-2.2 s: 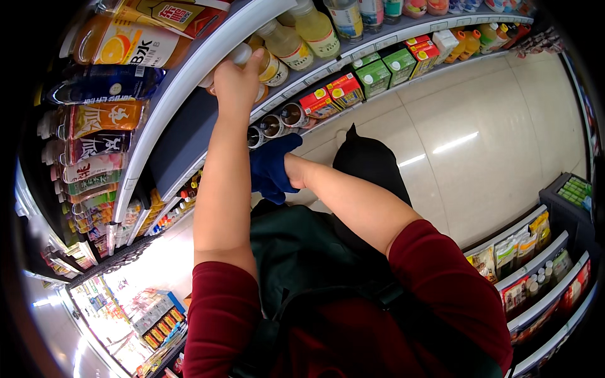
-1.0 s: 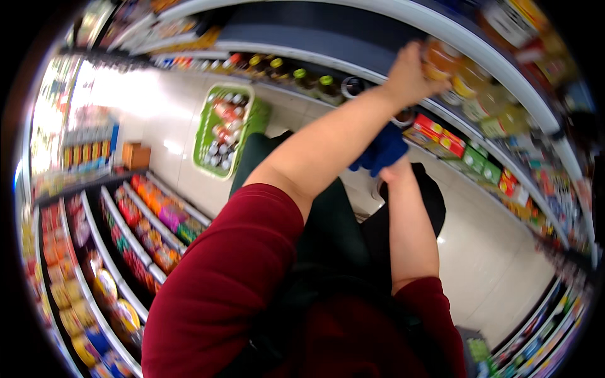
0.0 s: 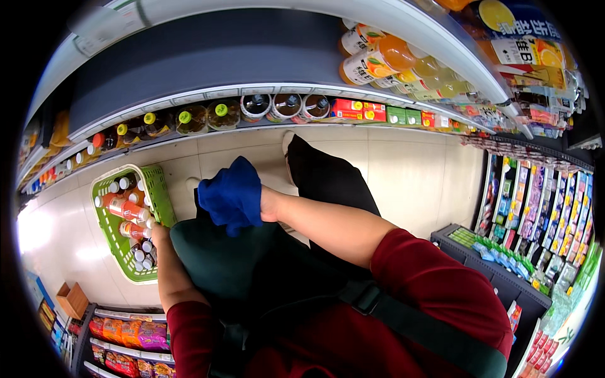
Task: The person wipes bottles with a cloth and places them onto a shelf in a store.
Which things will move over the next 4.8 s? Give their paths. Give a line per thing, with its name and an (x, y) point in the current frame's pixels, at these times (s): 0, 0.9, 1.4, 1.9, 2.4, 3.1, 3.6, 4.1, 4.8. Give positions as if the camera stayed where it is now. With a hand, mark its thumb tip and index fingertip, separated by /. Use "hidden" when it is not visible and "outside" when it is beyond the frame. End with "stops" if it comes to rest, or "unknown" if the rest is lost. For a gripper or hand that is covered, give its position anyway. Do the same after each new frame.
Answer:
blue cloth: (232, 196) (244, 190) (258, 188) (353, 268) (358, 291) (379, 255) (344, 232) (291, 276) (296, 256)
pink drink bottle: (129, 210) (139, 212) (151, 225) (333, 324) (371, 371) (334, 362) (296, 353) (318, 361) (319, 353)
left hand: (166, 219)/(158, 223) (148, 206)/(153, 208) (129, 266)/(135, 256) (227, 334)/(215, 293) outside/(295, 329) (293, 306)/(301, 289) (247, 291)/(258, 277) (268, 300)/(267, 267) (260, 285)/(261, 265)
right hand: (212, 188)/(218, 204) (225, 188)/(229, 199) (247, 179)/(237, 194) (364, 274)/(330, 264) (393, 273)/(356, 288) (366, 286)/(358, 282) (360, 232)/(352, 221) (299, 286)/(278, 276) (331, 186)/(323, 174)

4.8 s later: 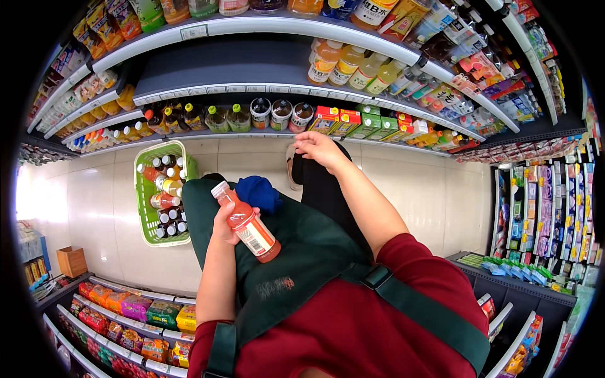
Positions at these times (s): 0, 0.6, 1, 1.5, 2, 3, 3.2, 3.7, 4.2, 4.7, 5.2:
orange drink bottle: (324, 61) (324, 61) (324, 61) (324, 61) (324, 61) (324, 61) (324, 61) (324, 61) (324, 61) (320, 61) (310, 59)
yellow drink bottle: (346, 65) (346, 65) (344, 67) (344, 67) (345, 67) (345, 68) (345, 67) (343, 68) (344, 68) (340, 67) (330, 64)
left hand: (231, 204)/(238, 195) (238, 202)/(244, 192) (236, 201)/(244, 191) (237, 200)/(245, 191) (241, 200)/(247, 190) stops
right hand: (298, 144)/(295, 140) (351, 47)/(362, 43) (349, 49)/(360, 43) (345, 50)/(355, 46) (346, 49)/(356, 41) (348, 52)/(359, 48) (347, 49)/(356, 44) (348, 52)/(356, 49) (346, 49)/(357, 48) (342, 50)/(352, 39) (335, 44)/(344, 42)

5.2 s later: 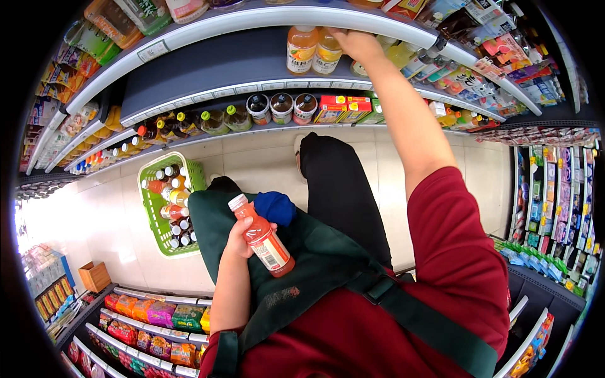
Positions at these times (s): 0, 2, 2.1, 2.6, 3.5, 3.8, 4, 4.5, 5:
blue cloth: (275, 207) (275, 207) (275, 207) (274, 174) (274, 199) (275, 199) (274, 200) (279, 199) (249, 181)
pink drink bottle: (263, 239) (258, 230) (263, 216) (337, 157) (350, 60) (349, 55) (345, 54) (346, 47) hidden
left hand: (248, 219)/(255, 206) (233, 207)/(246, 197) (235, 187)/(251, 179) (254, 174)/(257, 169) (262, 193)/(265, 195) (262, 194)/(265, 195) (263, 194)/(265, 195) (267, 191)/(269, 194) (236, 182)/(239, 177)
right hand: (330, 26)/(341, 22) (342, 60)/(331, 61) (295, 116)/(286, 118) (348, 134)/(356, 109) (351, 44)/(365, 36) (351, 41)/(366, 39) (347, 37)/(360, 29) (343, 20)/(349, 12) (369, 24)/(374, 20)

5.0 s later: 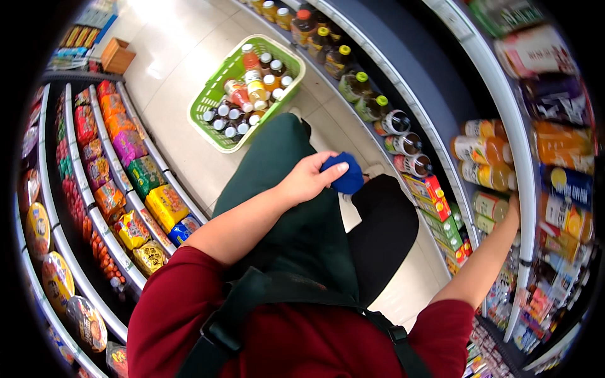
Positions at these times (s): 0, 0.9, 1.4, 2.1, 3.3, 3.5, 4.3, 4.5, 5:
blue cloth: (344, 173) (225, 134) stops
pink drink bottle: (251, 60) (251, 60) (247, 60) (283, 59) (490, 184) (492, 181) (517, 213) hidden hidden
pink drink bottle: (237, 94) (237, 94) (237, 97) (225, 114) (347, 221) (351, 215) (479, 222) (492, 199) (490, 188)
left hand: (344, 168)/(346, 164) (233, 141)/(227, 139) (250, 109)/(252, 113) (216, 140)/(214, 143) (327, 223)/(329, 203) (330, 215)/(330, 194) (442, 218)/(441, 195) (367, 233)/(362, 227) (353, 227)/(351, 224)
right hand: (515, 188)/(519, 188) (262, 123)/(263, 117) (241, 60)/(245, 46) (305, 65)/(316, 60) (499, 183)/(515, 180) (511, 175)/(519, 174) (474, 225)/(488, 209) (489, 197)/(502, 195) (499, 184)/(512, 187)

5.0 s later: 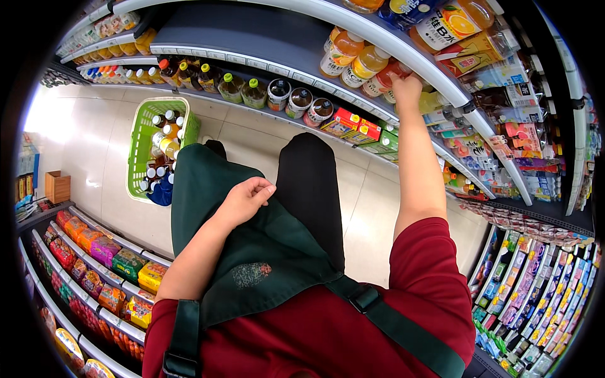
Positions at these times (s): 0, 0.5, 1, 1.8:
left hand: (272, 190)/(271, 190) (206, 145)/(209, 145) (170, 161)/(171, 159) (182, 145)/(183, 150)
right hand: (390, 70)/(406, 63) (422, 81)/(421, 73) (306, 152)/(307, 142) (286, 139)/(289, 135)

